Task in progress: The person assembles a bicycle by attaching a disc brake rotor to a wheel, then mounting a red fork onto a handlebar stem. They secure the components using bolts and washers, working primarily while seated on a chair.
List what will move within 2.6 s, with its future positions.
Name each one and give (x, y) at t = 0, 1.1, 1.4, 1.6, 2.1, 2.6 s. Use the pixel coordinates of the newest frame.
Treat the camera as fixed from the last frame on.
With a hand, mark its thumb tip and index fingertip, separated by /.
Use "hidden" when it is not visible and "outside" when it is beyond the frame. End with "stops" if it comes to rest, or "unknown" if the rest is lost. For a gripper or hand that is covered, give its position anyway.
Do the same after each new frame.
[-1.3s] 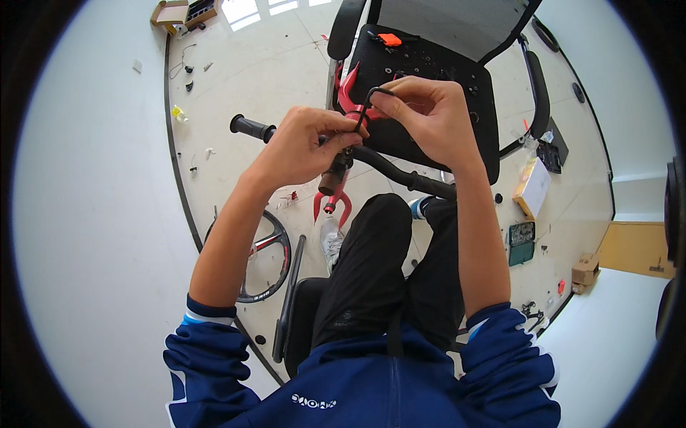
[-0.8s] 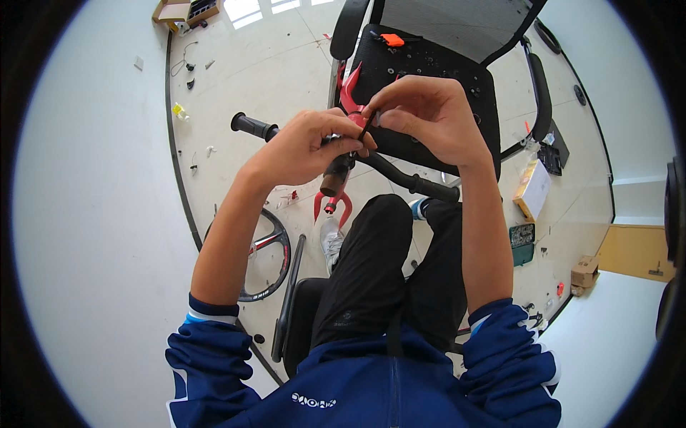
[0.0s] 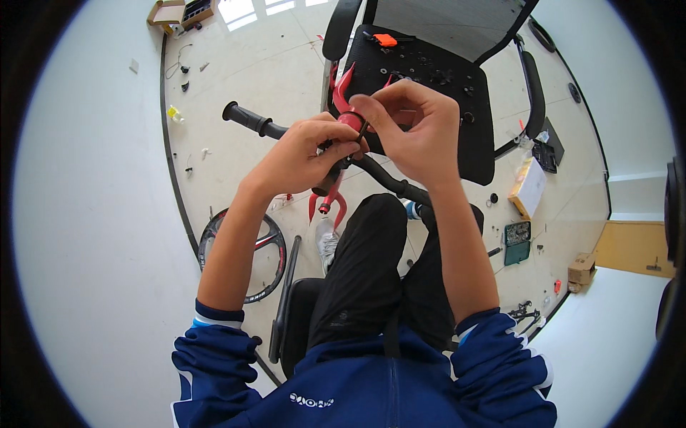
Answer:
black hex key: (363, 128) (363, 114) (352, 117) (343, 124) (349, 127) (365, 134)
left hand: (350, 149)/(360, 143) (343, 147)/(347, 136) (340, 140)/(344, 131) (334, 98)/(331, 88) (340, 84)/(347, 81) (371, 88)/(368, 83)
right hand: (357, 102)/(368, 108) (368, 111)/(362, 99) (360, 106)/(350, 94) (350, 103)/(344, 95) (346, 100)/(343, 92) (371, 115)/(368, 111)

